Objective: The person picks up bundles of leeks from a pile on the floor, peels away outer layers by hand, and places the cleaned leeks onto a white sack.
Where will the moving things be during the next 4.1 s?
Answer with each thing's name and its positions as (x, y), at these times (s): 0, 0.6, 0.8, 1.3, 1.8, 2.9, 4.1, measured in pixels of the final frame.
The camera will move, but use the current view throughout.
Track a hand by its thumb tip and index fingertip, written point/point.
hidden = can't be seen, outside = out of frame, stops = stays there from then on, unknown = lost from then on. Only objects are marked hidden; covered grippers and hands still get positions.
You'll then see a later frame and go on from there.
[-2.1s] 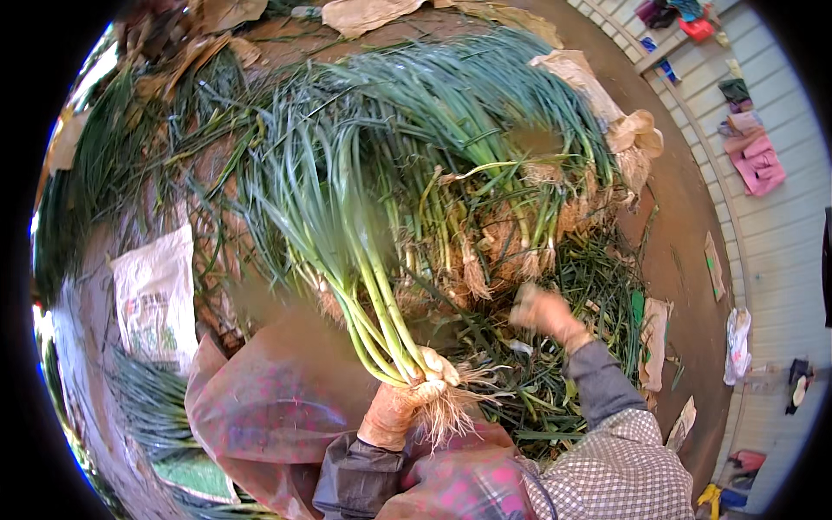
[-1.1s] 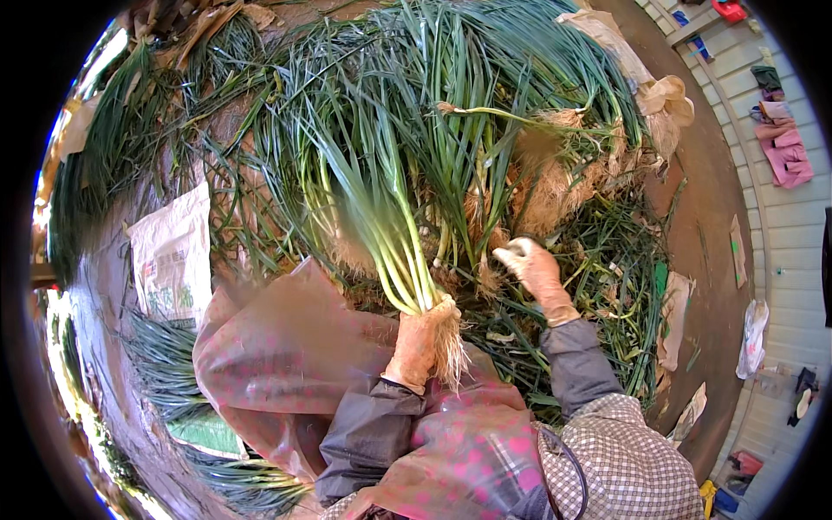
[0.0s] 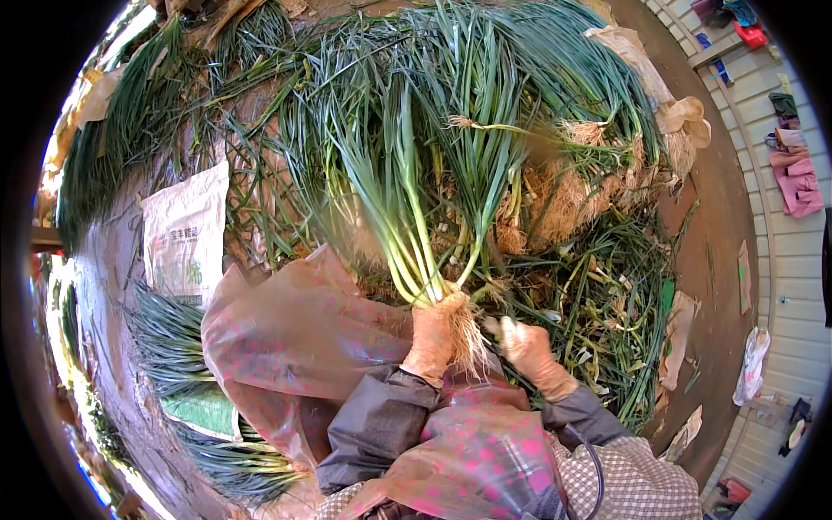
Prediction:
bunch of leeks: (400, 214) (415, 223) (401, 219) (409, 225) (420, 234) (390, 231) (406, 227)
single leek: (491, 205) (481, 204) (475, 204) (465, 211) hidden hidden hidden
slender leek: hidden hidden hidden hidden hidden (464, 200) (471, 184)
left hand: (460, 297)/(456, 290) (474, 305)/(475, 297) (457, 298)/(461, 295) (454, 316)/(461, 285) (484, 337)/(486, 317) (439, 305)/(443, 303) (460, 321)/(456, 302)
right hand: (504, 333)/(502, 325) (472, 224)/(456, 234) (472, 250)/(457, 254) (503, 329)/(509, 281) (543, 295)/(532, 298) (484, 303)/(472, 324) (459, 248)/(481, 252)

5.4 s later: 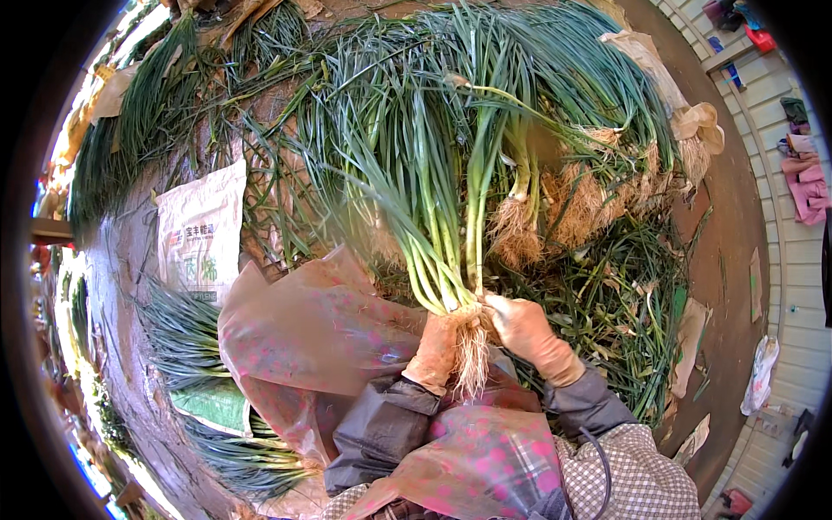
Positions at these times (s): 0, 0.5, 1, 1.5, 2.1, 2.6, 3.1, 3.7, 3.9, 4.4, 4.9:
bunch of leeks: (429, 227) (419, 230) (423, 226) (436, 225) (439, 211) (428, 219) (423, 212) (414, 226) (404, 232) (425, 231) (437, 238)
thick leek clump with muddy roots: (523, 162) (523, 162) (523, 162) (523, 162) (523, 162) (528, 121) (507, 160) (517, 195) (494, 202) (517, 209) (467, 232)
left hand: (475, 307)/(477, 301) (465, 309)/(473, 292) (467, 298)/(478, 294) (470, 311)/(477, 294) (495, 323)/(504, 307) (490, 306)/(483, 290) (480, 280)/(488, 282) (452, 321)/(467, 308) (445, 316)/(465, 301) (468, 329)/(478, 306) (480, 326)/(485, 308)
right hand: (488, 309)/(487, 302) (464, 235)/(455, 231) (587, 278)/(572, 280) (477, 294)/(472, 293) (535, 313)/(548, 312) (526, 161)/(544, 169) (538, 281)/(526, 285) (514, 213)/(498, 216) (538, 273)/(521, 277) (498, 230)/(472, 233) (534, 243)/(508, 237)

